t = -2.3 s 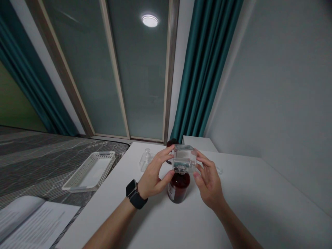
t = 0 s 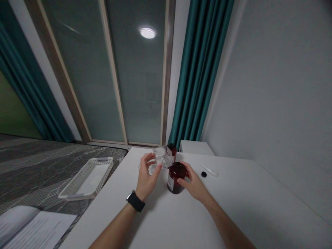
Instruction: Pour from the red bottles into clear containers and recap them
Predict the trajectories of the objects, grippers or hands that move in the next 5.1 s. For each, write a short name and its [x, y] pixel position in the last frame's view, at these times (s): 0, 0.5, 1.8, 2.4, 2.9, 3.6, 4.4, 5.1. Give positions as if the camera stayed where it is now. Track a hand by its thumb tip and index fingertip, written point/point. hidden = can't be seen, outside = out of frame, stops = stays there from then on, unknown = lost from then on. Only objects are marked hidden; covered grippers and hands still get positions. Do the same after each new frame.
clear square dispenser bottle: [163, 157] [165, 153] [181, 146] [181, 150] stops
left hand: [159, 163]/[152, 155] [162, 159]/[156, 148] [175, 149]/[176, 142] [176, 153]/[176, 142] [176, 157]/[177, 142] [177, 159]/[178, 143] [177, 162]/[178, 144] [177, 162]/[178, 145]
right hand: [177, 179]/[179, 163] [189, 161]/[188, 156] [182, 147]/[182, 142] [182, 151]/[183, 144] [182, 155]/[183, 144] [182, 157]/[184, 145] stops

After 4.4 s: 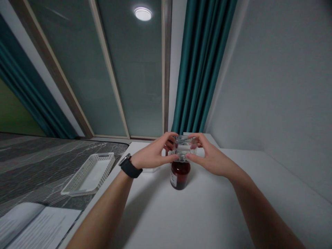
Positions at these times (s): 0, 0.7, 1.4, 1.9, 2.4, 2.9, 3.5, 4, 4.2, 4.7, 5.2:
clear square dispenser bottle: [186, 146] [186, 147] [186, 147] [185, 146] [184, 144] [181, 142] [181, 142] [158, 156] [158, 165] [159, 171] [163, 173]
left hand: [179, 158]/[180, 138] [180, 159]/[180, 139] [179, 160]/[179, 139] [179, 156]/[180, 136] [179, 155]/[179, 133] [176, 145]/[175, 134] [179, 155]/[175, 132] [157, 162]/[151, 144] [157, 171]/[153, 154] [158, 176]/[151, 158] [159, 179]/[154, 161]
right hand: [186, 155]/[187, 139] [187, 155]/[187, 140] [189, 156]/[187, 140] [189, 153]/[187, 138] [188, 143]/[184, 139] [187, 148]/[187, 131] [191, 139]/[185, 134] [206, 155]/[200, 155] [213, 165]/[208, 165] [213, 167]/[208, 161] [219, 169]/[215, 163]

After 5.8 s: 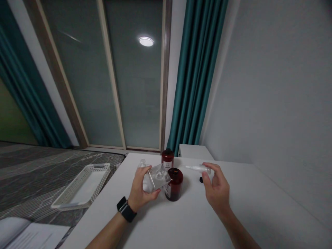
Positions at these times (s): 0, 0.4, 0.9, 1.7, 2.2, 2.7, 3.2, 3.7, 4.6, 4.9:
clear square dispenser bottle: [157, 178] [156, 180] [164, 188] [161, 181] [171, 193] [171, 198] stops
red bottle with white label: [174, 185] [174, 185] [174, 185] [180, 175] [183, 171] stops
white pump head with tube: [204, 169] [185, 172] [169, 183] [161, 172] [173, 183] [175, 189] stops
left hand: [157, 185]/[152, 168] [160, 186]/[154, 167] [164, 201]/[157, 175] [159, 188]/[155, 171] [168, 202]/[168, 182] [168, 210]/[170, 187] stops
right hand: [204, 172]/[203, 165] [188, 175]/[184, 163] [168, 190]/[170, 174] [181, 175]/[187, 160] [192, 175]/[193, 161] [176, 195]/[172, 180] [175, 196]/[173, 176] [175, 195]/[177, 172] stops

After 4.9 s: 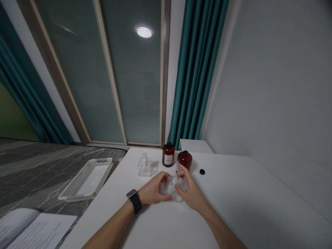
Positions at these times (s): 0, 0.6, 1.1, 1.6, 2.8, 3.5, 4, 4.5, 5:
clear square dispenser bottle: [172, 189] [172, 189] [172, 189] [172, 189] [174, 188] [163, 183] [157, 189] [127, 176] [127, 175]
white pump head with tube: [175, 180] [175, 180] [174, 180] [174, 179] [174, 179] [166, 175] [158, 181] [124, 169] [124, 167]
left hand: [170, 200]/[171, 179] [170, 200]/[172, 179] [170, 199]/[171, 178] [169, 198]/[171, 178] [156, 171]/[159, 173] [162, 180]/[162, 168] [155, 196]/[159, 174] [122, 178]/[124, 164] [159, 181]/[163, 174]
right hand: [176, 186]/[177, 165] [175, 186]/[175, 167] [174, 184]/[175, 166] [174, 183]/[174, 167] [176, 181]/[175, 170] [171, 182]/[169, 169] [174, 185]/[172, 170] [172, 188]/[170, 172] [184, 174]/[179, 168]

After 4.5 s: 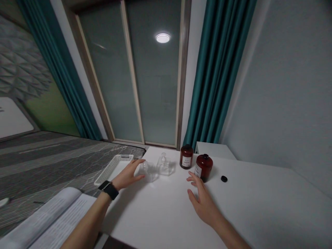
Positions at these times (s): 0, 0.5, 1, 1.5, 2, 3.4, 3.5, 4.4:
red bottle with white label: [203, 168] [203, 168] [203, 168] [204, 167] [200, 169] [193, 184] [193, 185] [196, 187]
small black bottle cap: [224, 178] [224, 178] [224, 178] [224, 178] [224, 175] [202, 167] [201, 169] [200, 172]
left hand: [144, 173]/[146, 161] [179, 180]/[183, 175] [189, 186]/[193, 189] [201, 173]/[202, 158] [205, 170]/[201, 155] [193, 183]/[192, 168] [194, 184]/[193, 168] [198, 186]/[195, 170]
right hand: [191, 190]/[189, 174] [204, 177]/[199, 171] [227, 178]/[225, 168] [222, 179]/[217, 170] [223, 178]/[216, 169] [202, 171]/[202, 171] [202, 172]/[200, 171] [201, 176]/[196, 173]

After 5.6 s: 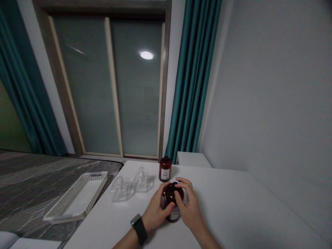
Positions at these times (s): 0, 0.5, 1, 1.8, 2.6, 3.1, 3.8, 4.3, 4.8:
right hand: [178, 191]/[175, 188] [177, 190]/[177, 189] [176, 189]/[176, 187] [175, 194]/[176, 182] [175, 194]/[176, 181] [179, 190]/[177, 180] [177, 190]/[175, 180] [176, 189]/[174, 182] [176, 188]/[174, 178]

